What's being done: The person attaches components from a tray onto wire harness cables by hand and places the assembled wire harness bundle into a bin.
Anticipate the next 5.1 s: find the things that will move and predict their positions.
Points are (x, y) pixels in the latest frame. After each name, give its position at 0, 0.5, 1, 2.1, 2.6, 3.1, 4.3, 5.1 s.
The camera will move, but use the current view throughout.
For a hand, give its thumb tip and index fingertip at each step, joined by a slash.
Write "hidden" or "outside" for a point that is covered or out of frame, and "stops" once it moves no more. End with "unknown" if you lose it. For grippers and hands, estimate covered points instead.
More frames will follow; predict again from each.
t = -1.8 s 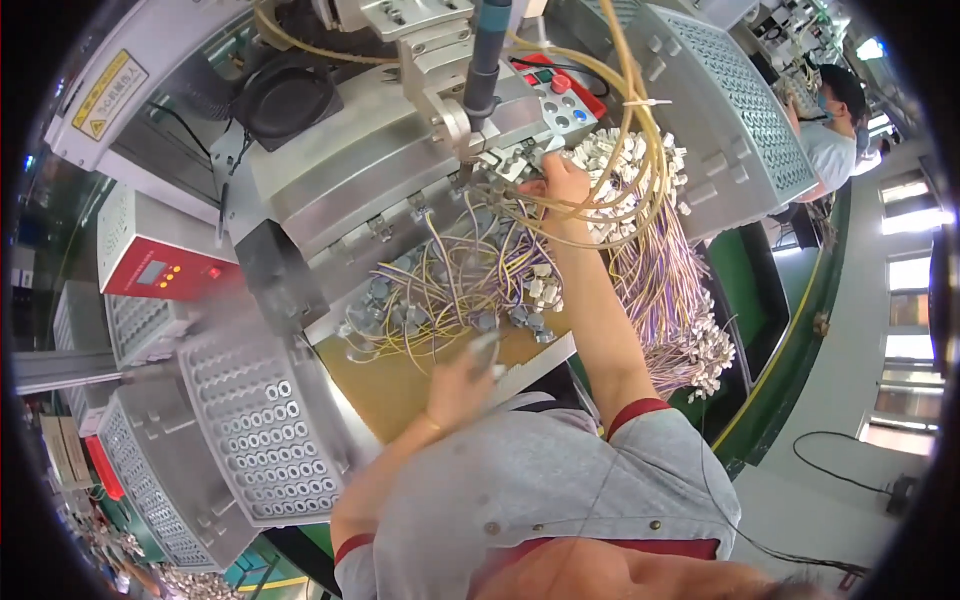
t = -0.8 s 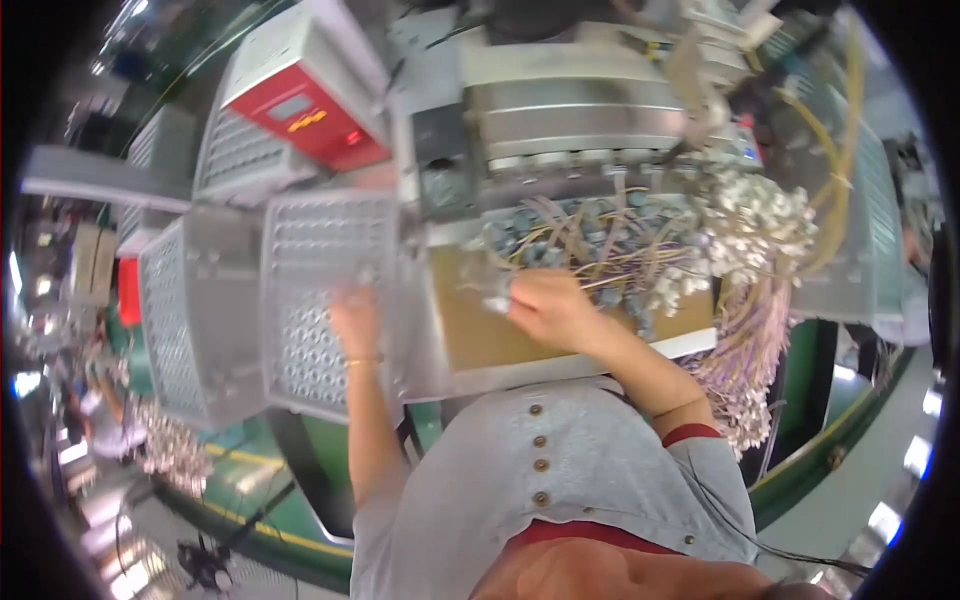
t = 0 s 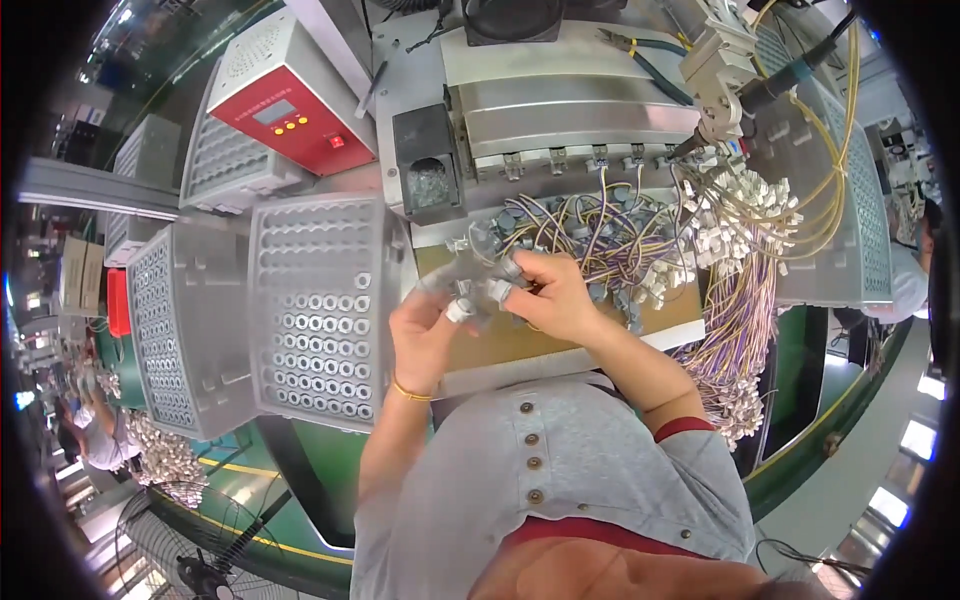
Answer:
single purple and yellow wire harness: (506, 286) (505, 285) (520, 258) (522, 211) stops
small round metal component: (463, 288) (475, 288) (510, 225) (514, 175) stops
left hand: (467, 302)/(459, 265) (475, 297)/(475, 268) (454, 296)/(472, 250) (474, 317)/(473, 299) (492, 317)/(491, 302) (488, 314)/(487, 299) (466, 311)/(477, 312) (484, 329)/(495, 325)
right hand: (498, 289)/(511, 289) (501, 299)/(505, 297) (517, 243)/(516, 241) (516, 321)/(528, 319) (497, 364)/(505, 354) (496, 356)/(503, 348) (503, 359)/(490, 341) (507, 378)/(498, 358)

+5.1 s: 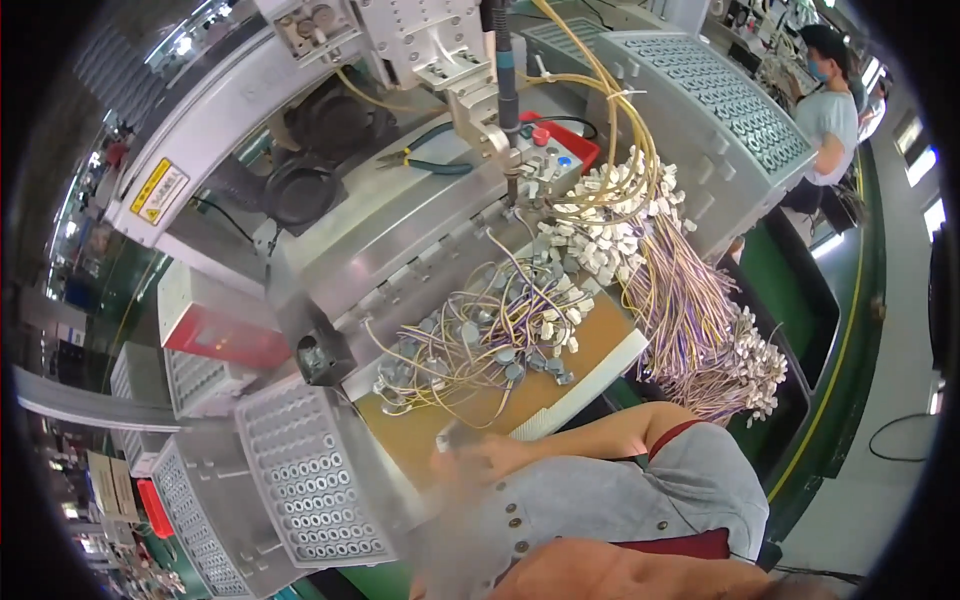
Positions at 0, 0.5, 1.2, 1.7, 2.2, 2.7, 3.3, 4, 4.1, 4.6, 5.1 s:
left hand: (440, 444)/(452, 436) (478, 374)/(485, 368) (492, 388)/(494, 384) (434, 447)/(446, 446) (436, 444)/(451, 444) (426, 433)/(437, 420) (440, 434)/(438, 421) (437, 431)/(440, 420) (448, 430)/(435, 423) (434, 439)/(437, 436) (449, 434)/(462, 426)
right hand: (476, 476)/(460, 463) (463, 462)/(459, 451) (457, 461)/(454, 449) (468, 476)/(465, 465) (471, 475)/(469, 463) (466, 471)/(462, 462) (825, 523)/(766, 522) (759, 597)/(747, 566) outside/(745, 567) (766, 464)/(738, 473) (571, 145)/(574, 133)

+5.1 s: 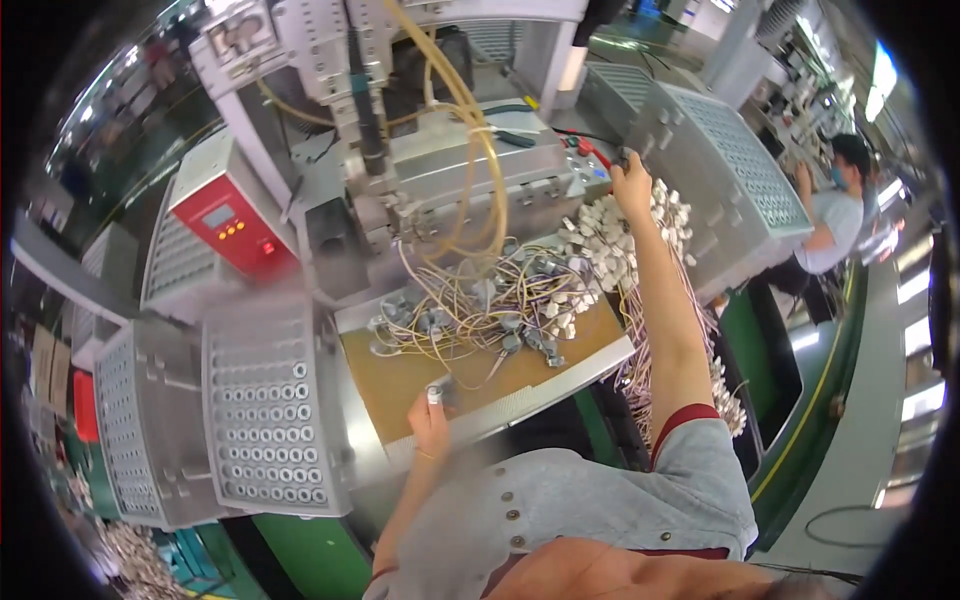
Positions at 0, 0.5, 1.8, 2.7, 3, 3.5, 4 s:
wire harness bundle with gray round components: (480, 304) (480, 304) (480, 304) (480, 304) (489, 296) (457, 361) (449, 364)
left hand: (431, 393)/(444, 390) (441, 393)/(451, 388) (393, 279)/(403, 280) (503, 384)/(519, 376) (484, 315)/(488, 306) (425, 370)/(404, 351) (484, 380)/(451, 351)
right hand: (617, 165)/(622, 156) (594, 168)/(598, 161) (588, 173)/(595, 162) (536, 321)/(531, 299) (580, 268)/(563, 254) (542, 279)/(542, 260) (499, 332)/(498, 316)

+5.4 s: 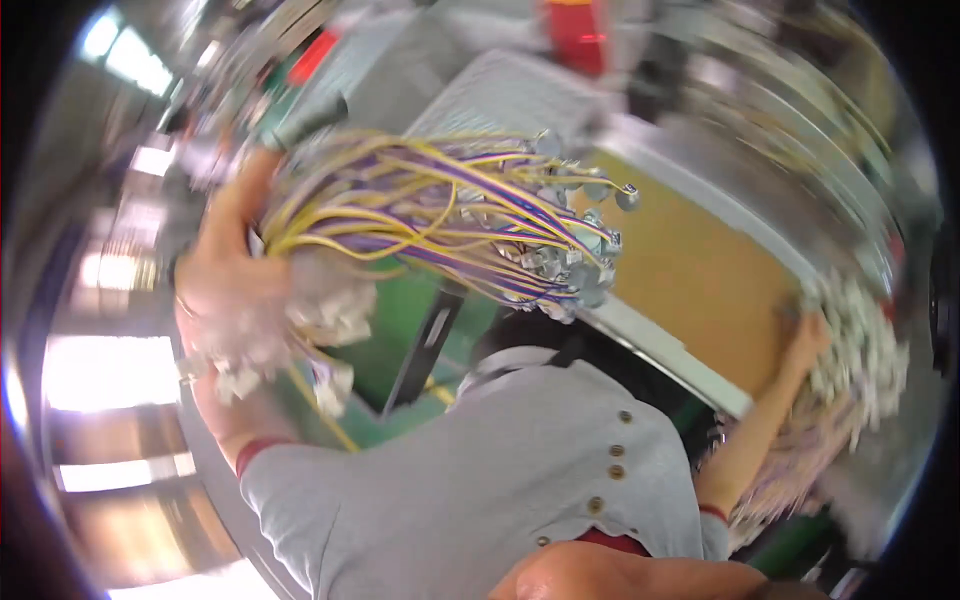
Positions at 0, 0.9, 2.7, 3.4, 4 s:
wire harness bundle with gray round components: (413, 225) (368, 343) hidden hidden hidden
purple and yellow wire bundle with white connectors: hidden hidden (832, 378) (894, 447) outside
left hand: (313, 268)/(320, 136) (362, 326)/(359, 313) (456, 311)/(464, 295) (617, 343)/(623, 339) (714, 463)/(774, 437)
right hand: (807, 314)/(802, 312) (817, 282)/(816, 286) (785, 311)/(789, 314) (875, 477)/(880, 470) (784, 575)/(801, 530)

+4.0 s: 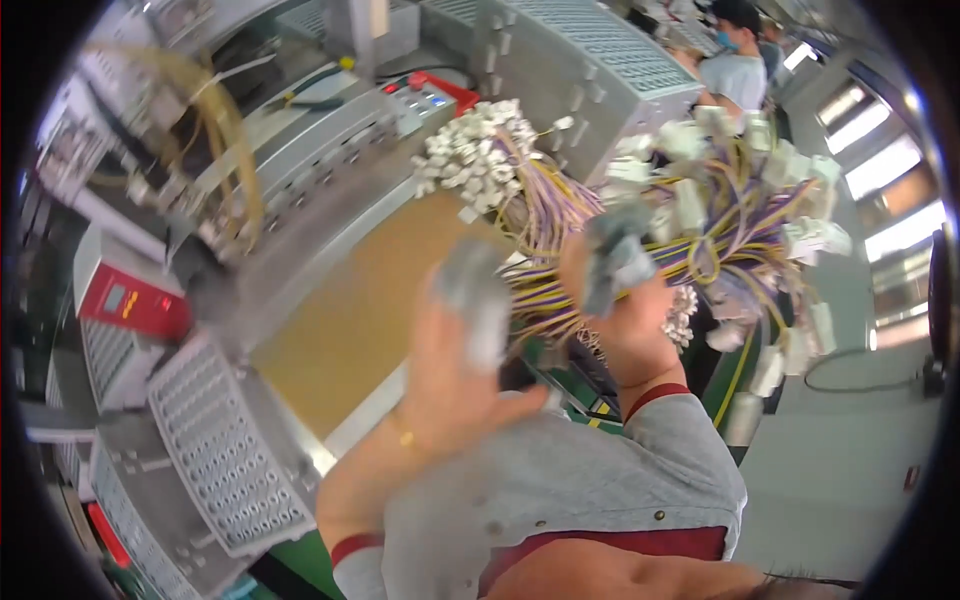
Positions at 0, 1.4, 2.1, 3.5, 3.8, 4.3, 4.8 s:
purple and yellow wire bundle with white connectors: (682, 255) (376, 315) (386, 308) stops
single purple and yellow wire harness: hidden hidden (233, 351) (235, 339) (235, 336) (253, 276) (265, 252)
small round metal component: (231, 400) (231, 400) (235, 406) (267, 356) (269, 355) (288, 280) (295, 229)
left hand: (498, 336)/(475, 280) (286, 402)/(263, 394) (241, 408)/(226, 412) (275, 365)/(271, 347) (281, 360)/(274, 344) (298, 347)/(285, 326) (277, 373)/(267, 358)
right hand: (632, 252)/(591, 238) (311, 344)/(302, 340) (293, 344)/(289, 343) (291, 350)/(292, 346) (293, 351)/(296, 346) (302, 290)/(304, 293) (308, 219)/(303, 219)

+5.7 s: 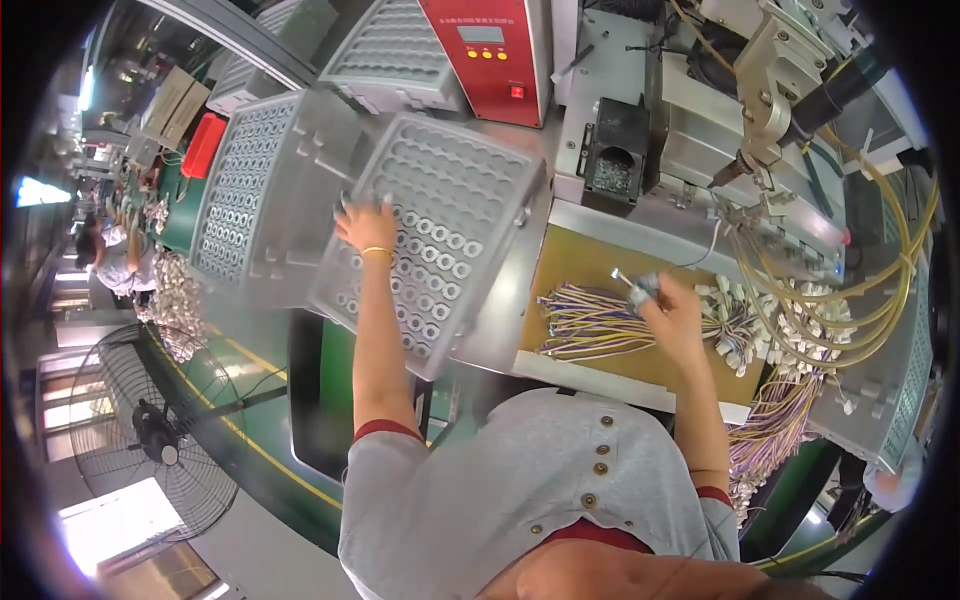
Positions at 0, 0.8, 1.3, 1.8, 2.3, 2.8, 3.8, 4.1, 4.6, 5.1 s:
single purple and yellow wire harness: (634, 286) (656, 294) (665, 299) (670, 304) (662, 300) (746, 259) hidden hidden (746, 248) (746, 248)
small round metal component: (357, 206) (612, 285) (622, 292) (632, 297) (627, 285) (736, 242) hidden hidden hidden hidden
small round metal component: hidden hidden hidden hidden hidden hidden hidden (378, 216) (549, 243) (628, 289)
left hand: (394, 201)/(375, 199) (606, 297)/(611, 263) (610, 300)/(617, 269) (619, 310)/(628, 276) (615, 282)/(628, 266) (611, 302)/(625, 295) (472, 212)/(465, 196) (392, 209)/(373, 204) (544, 253)/(546, 225) (616, 299)/(625, 268)
right hand: (640, 296)/(638, 292) (633, 298)/(640, 296) (642, 307)/(653, 306) (647, 311)/(659, 310) (639, 300)/(641, 295) (745, 260)/(743, 268) (634, 302)/(631, 288) (639, 295)/(637, 289) (634, 290)/(636, 285) (640, 301)/(646, 299)

